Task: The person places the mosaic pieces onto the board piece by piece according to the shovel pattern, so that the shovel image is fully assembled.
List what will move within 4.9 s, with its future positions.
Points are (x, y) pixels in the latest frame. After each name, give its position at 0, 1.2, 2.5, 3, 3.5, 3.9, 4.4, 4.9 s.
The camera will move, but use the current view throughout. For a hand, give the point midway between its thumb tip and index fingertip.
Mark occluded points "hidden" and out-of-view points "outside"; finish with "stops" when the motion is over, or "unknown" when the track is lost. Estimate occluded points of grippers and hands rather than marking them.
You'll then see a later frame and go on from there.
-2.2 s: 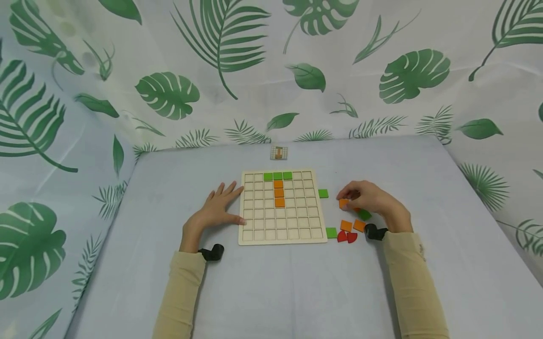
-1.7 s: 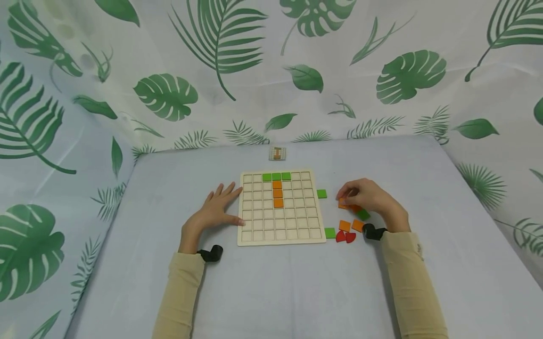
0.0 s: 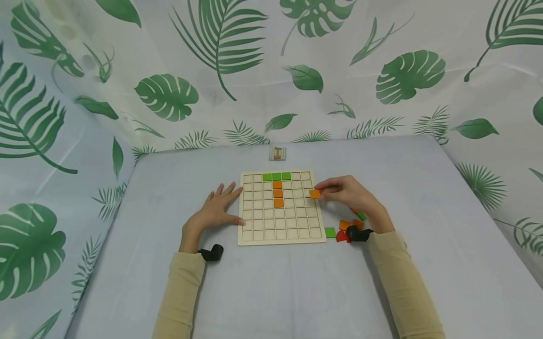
orange square tile: (315, 194) (291, 195) (279, 211) stops
right hand: (326, 193) (302, 196) (289, 211) (290, 211) (290, 213) (291, 213) (294, 208) (307, 203)

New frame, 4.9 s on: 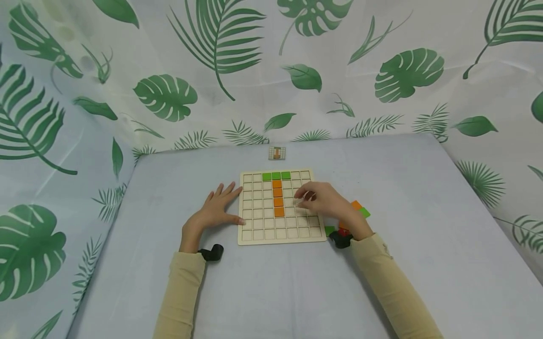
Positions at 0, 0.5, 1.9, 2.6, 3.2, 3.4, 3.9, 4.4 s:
orange square tile: (356, 205) (356, 205) (356, 205) (355, 206) (353, 204) (352, 204) (345, 201) (330, 195)
right hand: (306, 202) (318, 196) (355, 198) (362, 205) (361, 205) (360, 203) (353, 197) (339, 193)

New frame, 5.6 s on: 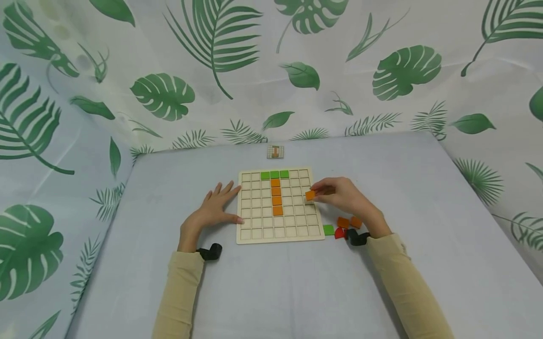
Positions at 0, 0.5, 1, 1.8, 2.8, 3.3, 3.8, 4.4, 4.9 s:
orange square tile: (311, 195) (304, 199) (296, 203) (289, 209) stops
right hand: (321, 195) (313, 198) (305, 203) (298, 208) (301, 209) (306, 208) (320, 211) (340, 216) (348, 221)

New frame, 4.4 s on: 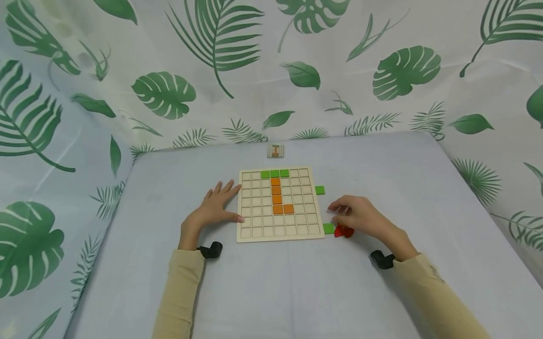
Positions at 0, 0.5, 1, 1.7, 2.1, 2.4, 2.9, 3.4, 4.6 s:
orange square tile: hidden (342, 221) (342, 221) (337, 216) (327, 211) (321, 209) (309, 205) (298, 203) (274, 205)
right hand: (340, 215) (348, 220) (349, 220) (346, 213) (337, 210) (331, 207) (320, 204) (308, 202) (283, 204)

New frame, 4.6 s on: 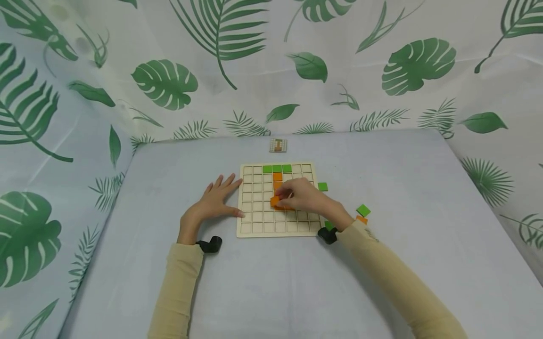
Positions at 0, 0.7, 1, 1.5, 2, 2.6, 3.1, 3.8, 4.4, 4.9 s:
right hand: (285, 200) (278, 204) (278, 205) (278, 206) (287, 201) (308, 203) (326, 206) (356, 214) (366, 221) (366, 220)

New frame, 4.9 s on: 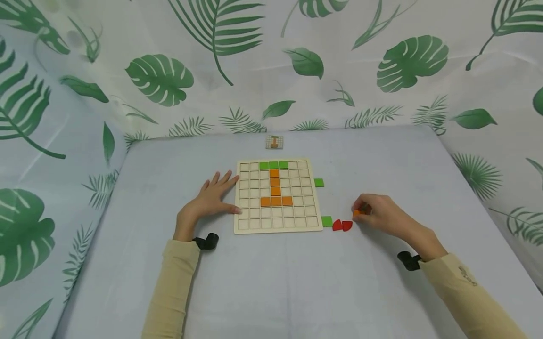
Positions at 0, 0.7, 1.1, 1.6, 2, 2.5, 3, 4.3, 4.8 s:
orange square tile: (356, 214) (342, 209) (331, 207) (320, 206) (312, 205) (301, 203) (294, 203) (278, 209) (276, 212)
right hand: (362, 215) (350, 207) (340, 206) (331, 206) (324, 205) (312, 202) (306, 203) (288, 210) (287, 211)

